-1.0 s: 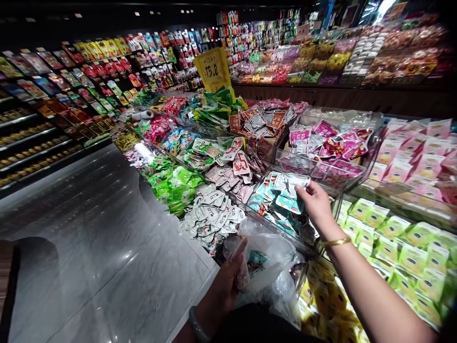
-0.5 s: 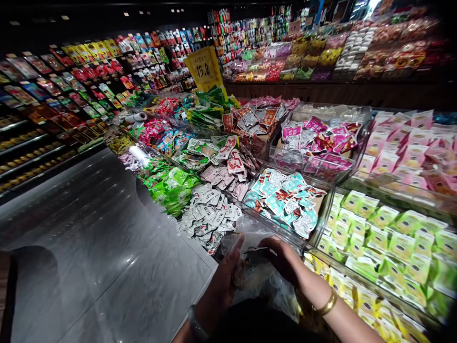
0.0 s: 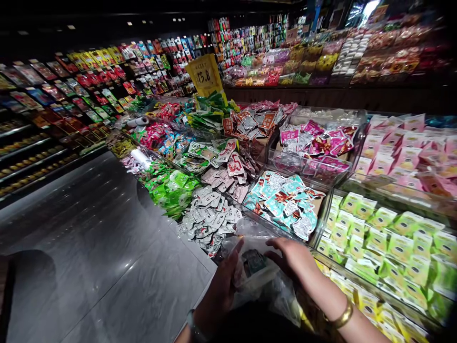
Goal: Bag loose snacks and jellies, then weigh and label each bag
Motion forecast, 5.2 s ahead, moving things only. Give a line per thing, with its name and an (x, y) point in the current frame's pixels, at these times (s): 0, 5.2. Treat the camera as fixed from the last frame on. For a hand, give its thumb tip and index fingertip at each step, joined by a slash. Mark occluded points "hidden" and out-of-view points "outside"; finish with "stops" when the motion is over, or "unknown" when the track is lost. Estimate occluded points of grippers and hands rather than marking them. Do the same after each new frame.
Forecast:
red and white snack packet: (228, 151) (214, 148)
right hand: (269, 249)/(267, 246) (216, 159)/(217, 160)

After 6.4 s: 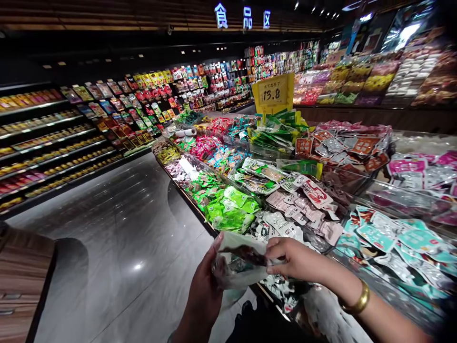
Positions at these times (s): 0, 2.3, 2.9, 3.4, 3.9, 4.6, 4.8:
clear plastic bag: (241, 261) (248, 271) (251, 279) (249, 277) (251, 280) (255, 269) (256, 271)
pale pink snack packet: hidden (296, 219) (249, 276) (246, 273) (247, 274) (247, 269) (250, 271)
pale pink snack packet: hidden hidden hidden hidden hidden (311, 213) (288, 227)
left hand: (221, 246)/(224, 235) (222, 253)/(227, 236) (227, 256)/(232, 241) (224, 258)/(228, 243) (221, 260)/(225, 244) (225, 251)/(231, 237) (230, 253)/(236, 238)
right hand: (266, 271)/(265, 268) (300, 227)/(302, 230) (264, 273)/(257, 258) (313, 221)/(311, 216) (312, 209)/(306, 204) (314, 235)/(315, 229) (290, 254)/(289, 246)

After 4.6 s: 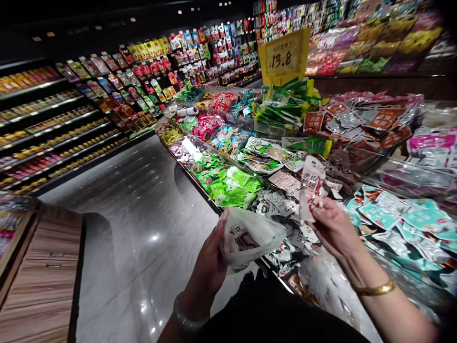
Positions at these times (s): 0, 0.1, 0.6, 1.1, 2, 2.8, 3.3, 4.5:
clear plastic bag: (250, 238) (251, 240) (241, 245) (236, 241) (244, 243) (244, 239) (233, 240) (230, 333)
pale pink snack packet: (311, 189) (285, 201) (244, 241) (236, 238) (239, 241) hidden hidden hidden
pale pink snack packet: hidden hidden hidden hidden (294, 180) (243, 237) (227, 240) hidden
left hand: (222, 222)/(229, 210) (227, 224)/(233, 212) (222, 227)/(227, 214) (212, 224)/(219, 213) (213, 229)/(221, 218) (226, 225)/(228, 215) (208, 229)/(214, 218) (202, 328)/(189, 312)
right hand: (311, 209)/(313, 204) (285, 225)/(285, 219) (250, 247)/(248, 233) (259, 235)/(255, 237) (301, 183)/(297, 178) (260, 231)/(254, 235) (252, 246)/(262, 248) (239, 297)/(254, 309)

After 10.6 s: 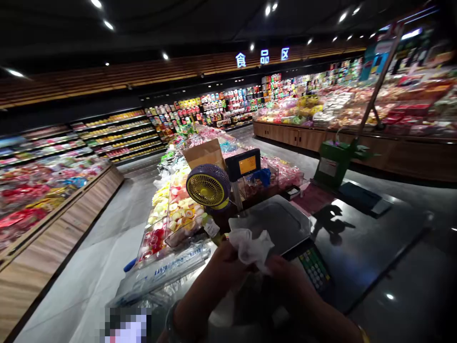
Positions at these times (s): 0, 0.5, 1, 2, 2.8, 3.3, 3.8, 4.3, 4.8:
clear plastic bag: (250, 272) (271, 221) (267, 221) (278, 223) (278, 219) stops
left hand: (261, 261)/(256, 256) (272, 186)/(270, 188) unknown

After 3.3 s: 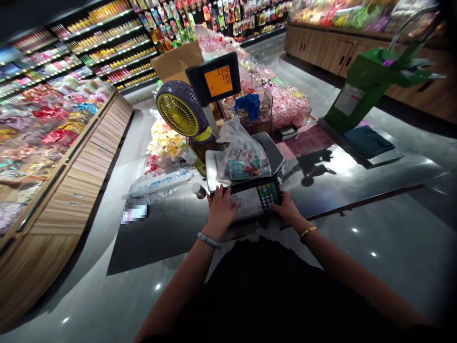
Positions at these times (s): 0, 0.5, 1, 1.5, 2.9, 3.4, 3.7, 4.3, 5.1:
clear plastic bag: (243, 155) (243, 155) (243, 155) (243, 155) hidden (242, 159) (241, 158) (209, 167) (98, 231)
white price label: hidden hidden hidden hidden (281, 173) (276, 174) (276, 177) (229, 186) (91, 210)
right hand: (270, 204)/(279, 192) (266, 205)/(278, 192) (276, 209)/(278, 196) (280, 185)/(280, 188) (276, 172)/(280, 175) (270, 173)/(273, 178) (270, 175)/(275, 178) (202, 152)/(208, 142) (107, 184)/(118, 186)

